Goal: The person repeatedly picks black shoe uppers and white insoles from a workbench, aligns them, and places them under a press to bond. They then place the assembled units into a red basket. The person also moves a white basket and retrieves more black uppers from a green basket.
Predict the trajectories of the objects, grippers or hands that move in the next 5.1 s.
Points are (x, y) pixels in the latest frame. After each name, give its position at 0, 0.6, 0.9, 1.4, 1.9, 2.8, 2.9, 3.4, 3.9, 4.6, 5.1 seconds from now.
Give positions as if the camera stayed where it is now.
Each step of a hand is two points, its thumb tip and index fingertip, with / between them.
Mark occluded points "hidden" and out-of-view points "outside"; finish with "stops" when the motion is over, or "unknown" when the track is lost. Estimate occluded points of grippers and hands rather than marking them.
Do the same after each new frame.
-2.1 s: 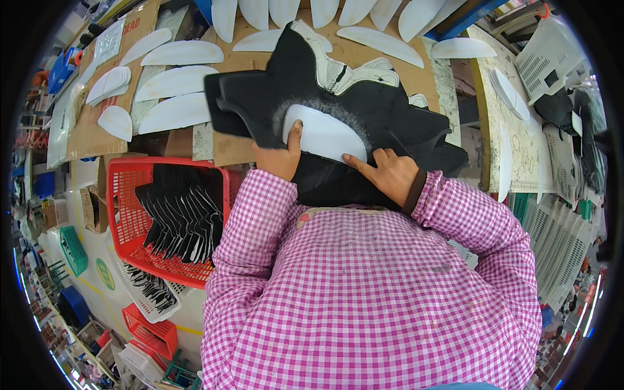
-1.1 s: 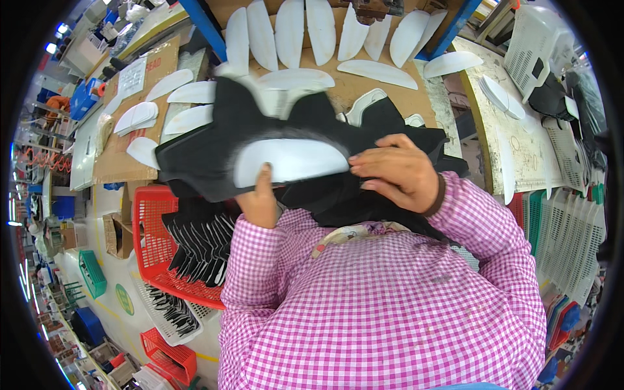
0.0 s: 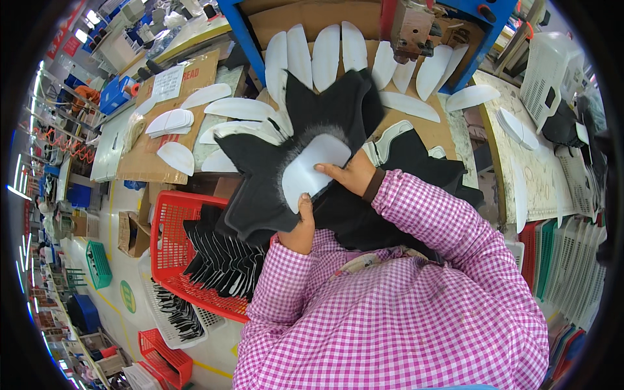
black shoe upper with white collar: (297, 151) (263, 173) (278, 163) (213, 280) (170, 223) hidden hidden hidden hidden hidden hidden
white half-moon insert: (312, 168) (294, 173) (281, 177) hidden hidden hidden hidden hidden hidden hidden hidden
black shoe upper with white collar: (409, 166) (409, 166) (409, 166) (409, 166) (409, 166) (386, 204) (387, 204) (382, 168) (360, 116) (375, 121) (367, 95)
left hand: (308, 195)/(300, 185) (301, 188)/(292, 176) (231, 221)/(236, 214) (173, 301)/(170, 269) (186, 266)/(186, 257) (239, 216)/(242, 200) (273, 209)/(277, 192) (332, 182)/(339, 166) (311, 138)/(314, 127) (296, 129)/(312, 124) (284, 89)/(298, 87)
right hand: (318, 168)/(317, 143) (297, 177)/(274, 148) (292, 161)/(276, 125) (233, 249)/(201, 263) (326, 219)/(296, 209) (380, 185)/(384, 164) (400, 191)/(410, 166) (406, 133)/(414, 94) (437, 129)/(432, 118) (463, 137)/(456, 127) (449, 119)/(447, 108)

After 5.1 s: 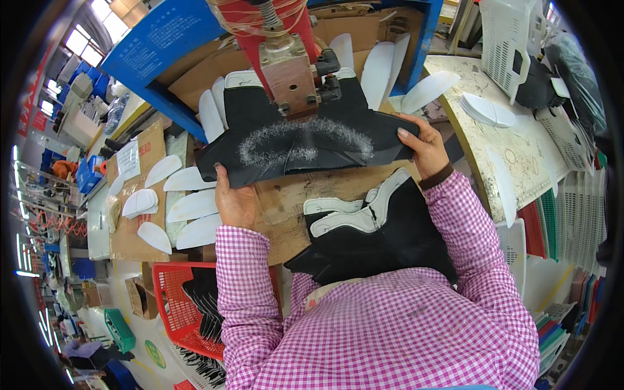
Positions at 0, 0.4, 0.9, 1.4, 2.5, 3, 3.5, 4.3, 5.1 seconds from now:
black shoe upper with white collar: (304, 136) (334, 149) (307, 149) (303, 124) (316, 158) (357, 212) (357, 225) stops
white half-moon insert: (503, 187) (503, 187) (503, 187) (503, 187) (503, 187) (503, 187) (501, 179) (328, 226) (371, 176)
left hand: (216, 164)/(232, 152) (253, 174)/(264, 163) (222, 180)/(233, 167) (217, 155)/(228, 142) (229, 188)/(241, 173) (262, 214)/(274, 203) (216, 227)/(223, 221) (332, 283)/(315, 195) (315, 248)/(275, 215)
right hand: (402, 133)/(398, 120) (432, 146)/(428, 132) (409, 141)/(404, 126) (410, 106)/(403, 92) (428, 151)/(422, 134) (443, 230)/(442, 216) (511, 217)/(513, 214) (390, 209)/(396, 206) (401, 170)/(400, 169)

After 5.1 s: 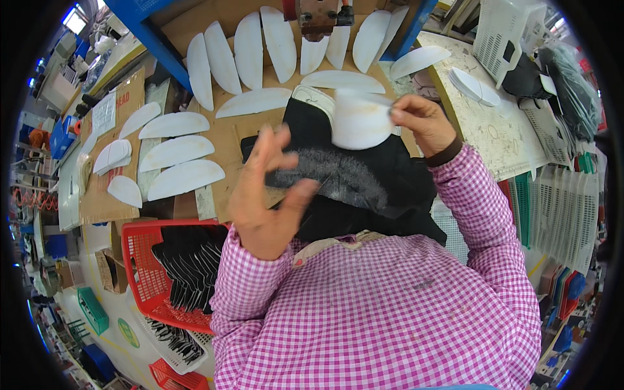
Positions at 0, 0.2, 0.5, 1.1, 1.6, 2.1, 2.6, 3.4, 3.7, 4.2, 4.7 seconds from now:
black shoe upper with white collar: (336, 168) (336, 168) (329, 167) (320, 156) (319, 139) (319, 141) (318, 138) (321, 130) (322, 130) (320, 128) (308, 116)
white half-moon insert: (363, 121) (383, 131) (373, 149) (337, 157) (331, 162) (331, 164) (334, 165) (334, 166) (336, 166) (335, 165) (315, 152)
left hand: (309, 178)/(269, 136) (308, 209)/(315, 202) (323, 203)/(324, 193) (324, 191)/(311, 175) (331, 189)/(315, 170) (333, 189)/(316, 170) (329, 188)/(318, 164) (323, 178)/(323, 151) (328, 180)/(328, 154) (334, 173)/(327, 154) (308, 157)/(306, 143)
right hand: (395, 115)/(393, 114) (411, 130)/(410, 129) (404, 147)/(404, 146) (387, 165)/(388, 157) (372, 180)/(377, 173) (369, 182)/(370, 173) (372, 188)/(375, 178) (376, 187)/(377, 182) (374, 191)/(379, 186) (369, 183)/(361, 179) (369, 182)/(365, 173)

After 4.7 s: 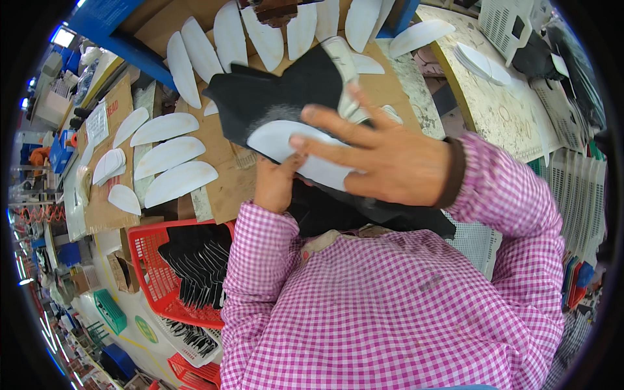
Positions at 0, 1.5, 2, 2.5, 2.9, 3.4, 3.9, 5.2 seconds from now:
black shoe upper with white collar: (297, 107) (328, 121) (345, 111) (364, 114) (384, 115) (487, 126) (396, 115) (314, 157)
white half-moon insert: (302, 151) (337, 142) (351, 137) (358, 140) hidden hidden hidden hidden
left hand: (300, 151)/(297, 136) (315, 154)/(318, 152) (312, 161)/(302, 152) (346, 166)/(330, 146) (393, 177)/(378, 134) (362, 151)/(382, 115) (349, 136)/(348, 143) (267, 254)/(304, 204)
right hand: (365, 181)/(360, 172) (357, 138)/(353, 126) (365, 143)/(363, 132) (378, 154)/(383, 126) (392, 153)/(399, 122) (474, 134)/(477, 121) (441, 165)/(445, 142) (368, 146)/(366, 102)

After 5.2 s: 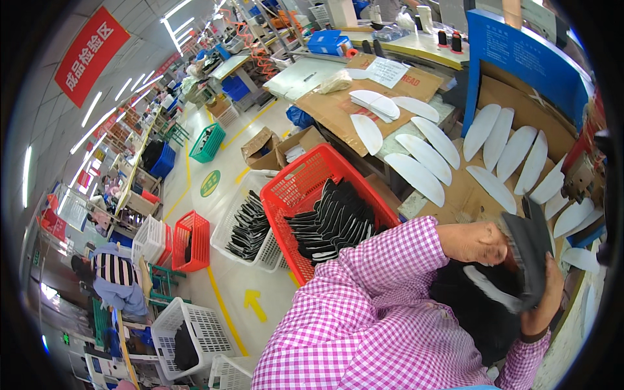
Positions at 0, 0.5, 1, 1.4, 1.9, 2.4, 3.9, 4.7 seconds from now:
black shoe upper with white collar: (525, 258) (490, 228) (396, 179) (290, 152) (321, 197) hidden hidden hidden
black shoe upper with white collar: (478, 307) (478, 307) (478, 307) (478, 307) (478, 307) (478, 307) (540, 237) (521, 171)
left hand: (504, 267)/(503, 271) (478, 296)/(479, 264) (363, 214)/(370, 205) (289, 180)/(285, 181) (310, 197)/(308, 192) (438, 244)/(448, 231) (482, 258)/(497, 278) (466, 155)/(471, 150)
right hand: (530, 282)/(551, 261) (513, 249)/(516, 230) (473, 248)/(471, 215) (515, 265)/(514, 242) (518, 287)/(525, 266) (543, 324)/(556, 312) (548, 289)/(551, 269) (559, 217)/(560, 203)

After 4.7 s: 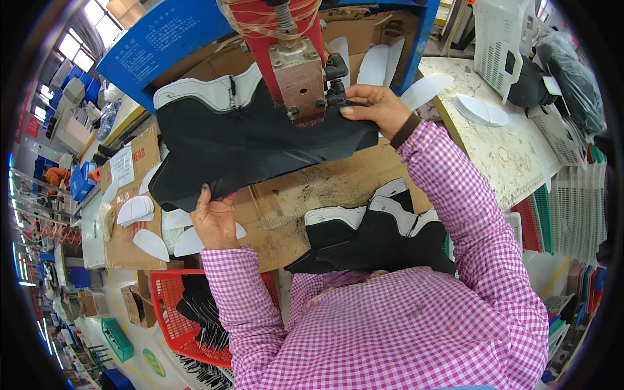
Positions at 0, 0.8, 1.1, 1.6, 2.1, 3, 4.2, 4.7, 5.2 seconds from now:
black shoe upper with white collar: (258, 136) (348, 139) (321, 132) (316, 152) (259, 146) (343, 138) (349, 216) stops
left hand: (205, 190)/(205, 177) (252, 158)/(269, 146) (244, 160)/(248, 148) (246, 187)/(238, 170) (176, 191)/(190, 176) (252, 162)/(266, 151) (247, 238)/(254, 230) (191, 246)/(197, 238) (232, 237)/(233, 216)
right hand: (347, 115)/(336, 100) (433, 138)/(427, 124) (406, 117)/(400, 103) (405, 136)/(399, 122) (347, 121)/(340, 109) (435, 138)/(431, 122) (531, 173)/(536, 168) (544, 188)/(545, 186) (545, 198)/(545, 199)

